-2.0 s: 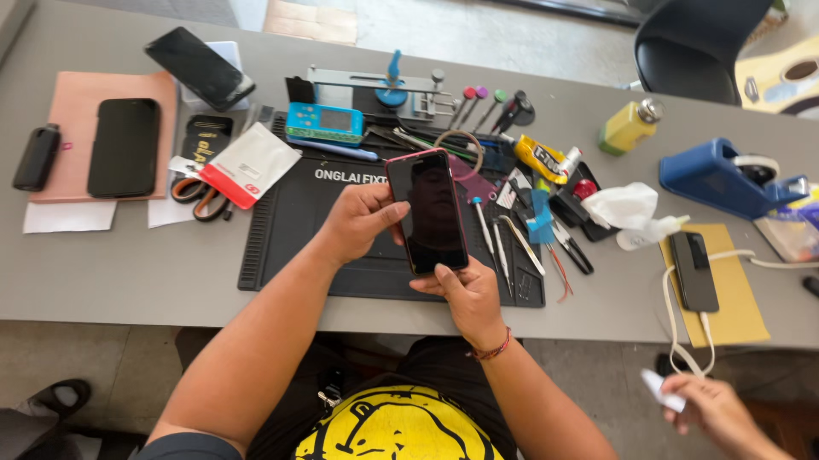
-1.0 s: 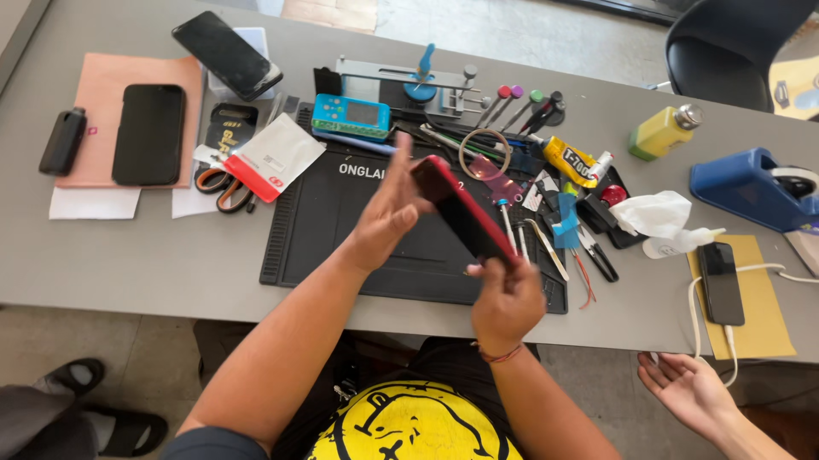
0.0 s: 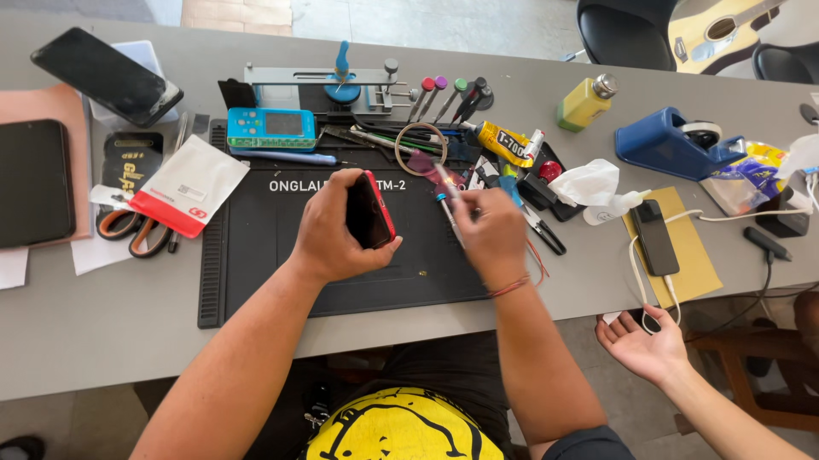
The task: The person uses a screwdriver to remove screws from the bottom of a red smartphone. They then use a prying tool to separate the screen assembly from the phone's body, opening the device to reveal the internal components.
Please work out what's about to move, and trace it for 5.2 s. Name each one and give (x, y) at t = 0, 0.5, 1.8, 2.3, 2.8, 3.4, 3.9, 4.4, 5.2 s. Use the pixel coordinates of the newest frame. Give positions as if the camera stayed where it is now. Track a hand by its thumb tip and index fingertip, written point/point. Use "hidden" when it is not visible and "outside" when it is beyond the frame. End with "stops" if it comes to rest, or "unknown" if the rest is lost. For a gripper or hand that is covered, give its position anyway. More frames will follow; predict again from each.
silver screwdriver with black cap: (473, 235) (472, 230) (461, 159) (462, 165) (455, 168) (441, 152) (443, 167) (437, 162) (433, 158)
thin metal craft knife: (448, 184) (469, 183) hidden hidden hidden hidden hidden hidden hidden
left hand: (395, 242)/(363, 180) (393, 241)/(360, 166) (398, 247)/(390, 162) stops
right hand: (460, 201)/(461, 199) (473, 237)/(486, 235) (448, 163)/(511, 125) (445, 171)/(507, 134) (431, 181)/(491, 143) (426, 173)/(458, 123) (450, 170)/(471, 132) (430, 170)/(458, 134) (442, 159)/(446, 125)

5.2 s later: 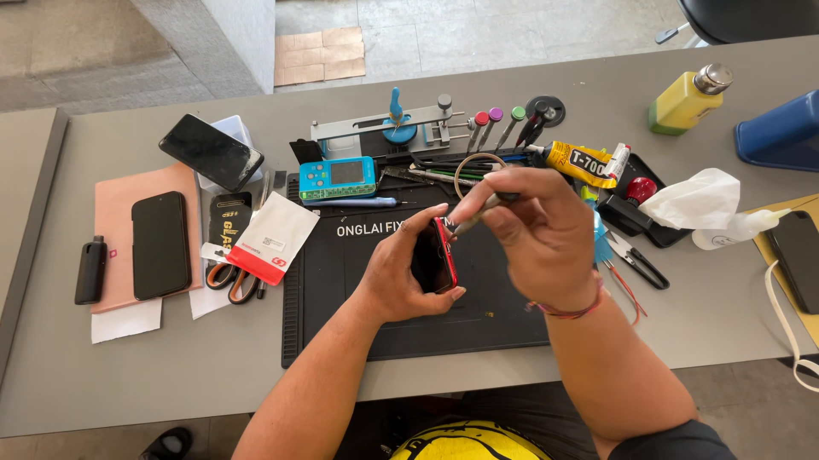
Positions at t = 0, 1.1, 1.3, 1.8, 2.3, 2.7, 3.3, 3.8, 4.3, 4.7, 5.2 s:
red smartphone: (435, 256) (428, 246) (424, 245) (413, 231) (406, 236) (425, 258) stops
silver screwdriver with black cap: (479, 213) (507, 220) (491, 223) (486, 207) (481, 194) (539, 190) (500, 220) (477, 238) (477, 230) (484, 219) (483, 215)
left hand: (464, 293)/(442, 207) (432, 271)/(436, 202) (426, 264)/(432, 196) (419, 254)/(405, 179) (429, 256)/(393, 181) (456, 289)/(427, 205) (452, 284)/(433, 208) (453, 284)/(435, 205) (451, 284)/(435, 205) (452, 285)/(429, 204) (453, 287)/(429, 202)
right hand: (490, 213)/(491, 176) (469, 228)/(486, 191) (453, 234)/(470, 198) (460, 218)/(463, 196) (476, 203)/(472, 175) (545, 182)/(523, 183) (479, 230)/(540, 180) (452, 254)/(504, 216) (455, 243)/(500, 208) (500, 222)/(513, 173) (500, 216)/(510, 164)

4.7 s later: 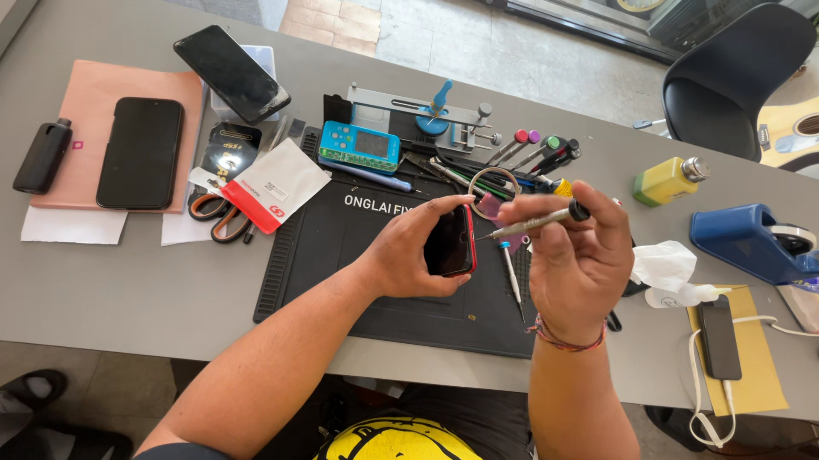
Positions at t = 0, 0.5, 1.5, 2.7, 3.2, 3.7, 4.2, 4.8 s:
red smartphone: (452, 240) (452, 242) (453, 240) (452, 243) (437, 215) (427, 204) stops
silver screwdriver with black cap: (535, 222) (534, 219) (532, 223) (520, 260) (516, 211) (482, 203) (572, 255) (556, 259)
left hand: (465, 279)/(470, 197) (466, 280)/(470, 194) (465, 280)/(472, 196) (451, 259)/(480, 202) (451, 242)/(445, 161) (447, 232)/(425, 151) (459, 243)/(428, 162) (457, 242)/(421, 161)
right hand: (549, 229)/(578, 188) (550, 224)/(578, 180) (546, 231)/(568, 185) (479, 254)/(501, 231) (494, 209)/(503, 200) (474, 210)/(474, 201) (570, 265)/(572, 229) (523, 271)/(524, 265)

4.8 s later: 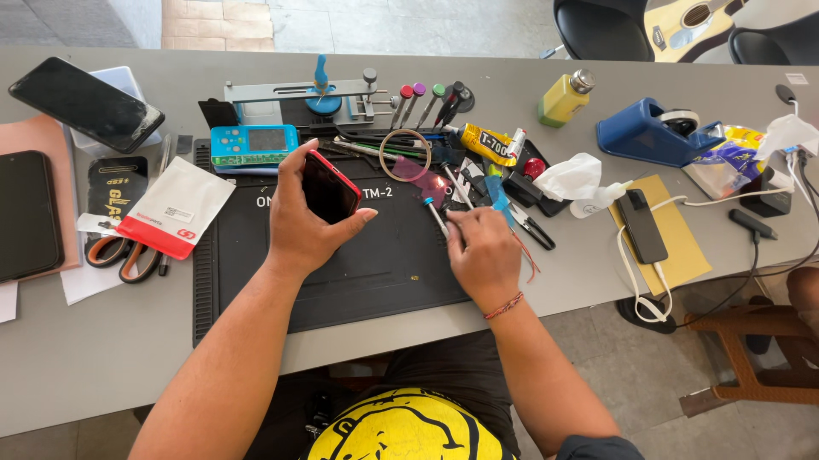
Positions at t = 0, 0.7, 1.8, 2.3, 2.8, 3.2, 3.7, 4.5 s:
red smartphone: (329, 188) (330, 190) (328, 197) (328, 199) (332, 207) (333, 214) (353, 232) (386, 263)
silver screwdriver with black cap: (478, 204) (466, 213) (477, 235) stops
left hand: (371, 214)/(308, 144) (372, 213)/(308, 143) (373, 218)/(314, 154) (372, 217)/(312, 157) (375, 230)/(318, 175) (377, 233)/(323, 182) (393, 251)/(349, 203) (413, 276)/(408, 242)
right hand: (452, 224)/(451, 218) (455, 229)/(454, 222) (533, 221)/(531, 214) (544, 222)/(543, 213) (541, 220)/(540, 211) (531, 228)/(535, 214) (549, 260)/(552, 241) (457, 161)/(461, 154)

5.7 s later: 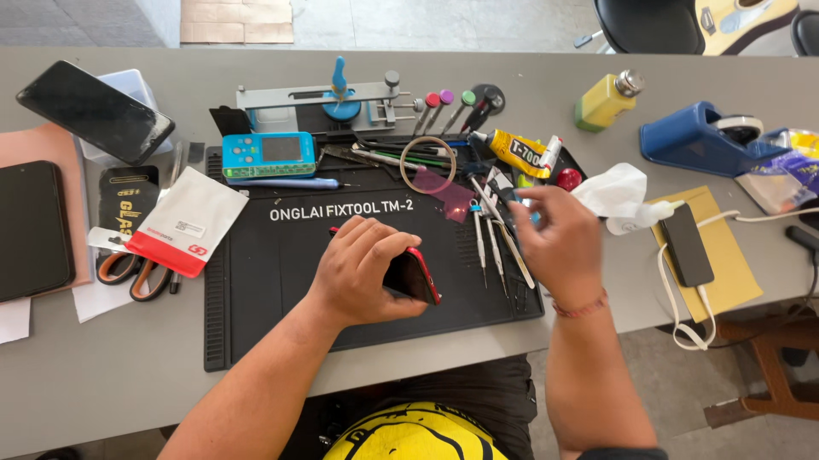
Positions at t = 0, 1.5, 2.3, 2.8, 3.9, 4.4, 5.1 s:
red smartphone: (403, 271) (338, 227) (437, 242) (365, 229) (367, 223) (361, 225) (360, 225)
blue plastic film: (531, 215) (551, 236) (551, 236) (551, 236) (608, 194) (540, 213) (543, 219)
crumpled white tissue: (610, 190) (610, 190) (610, 190) (610, 190) (646, 179) (626, 190) (626, 190)
black-handled snips: hidden (572, 250) (605, 263) (576, 253) stops
left hand: (436, 288)/(420, 237) (388, 242)/(327, 189) (439, 272)/(436, 212) (397, 252)/(354, 199) stops
right hand: (516, 203)/(517, 195) (578, 263)/(583, 258) (613, 278)/(614, 267) (559, 209)/(567, 190) (594, 188)/(600, 191) (536, 219)/(547, 204) (493, 250)/(504, 219)

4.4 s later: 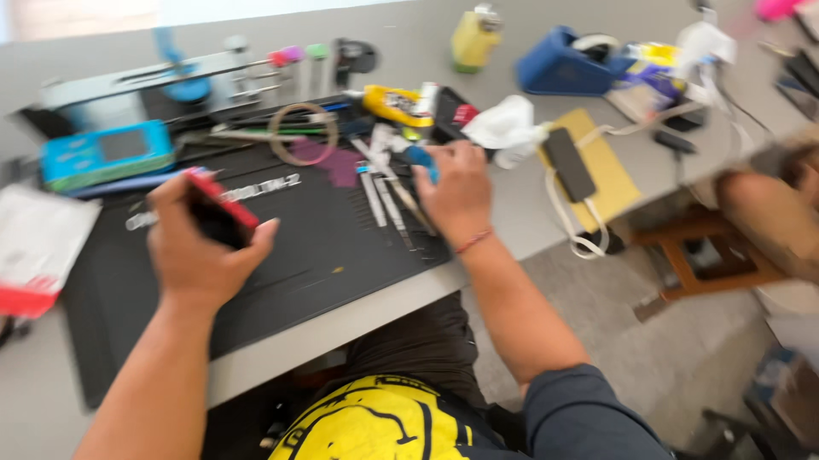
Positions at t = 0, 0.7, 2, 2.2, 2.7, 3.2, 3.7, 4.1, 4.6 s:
red smartphone: (220, 210) (218, 210) (202, 201) (201, 201) (168, 201) (168, 208) (153, 225) stops
silver screwdriver with black cap: (390, 208) hidden (424, 182) (427, 178) (412, 170) hidden hidden hidden hidden
left hand: (269, 228)/(195, 181) (269, 224)/(199, 182) (250, 215)/(174, 172) (252, 214)/(174, 171) (233, 204)/(152, 170) (228, 209)/(159, 181) (204, 213)/(130, 183) (204, 213)/(143, 187) (205, 212)/(140, 190)
right hand: (419, 168)/(426, 151) (385, 208)/(387, 174) (423, 194)/(426, 173) (426, 192)/(431, 171) (423, 187)/(429, 154) (459, 235)/(466, 244) (473, 246)/(474, 260) (475, 246)/(476, 260) (449, 144)/(458, 126)

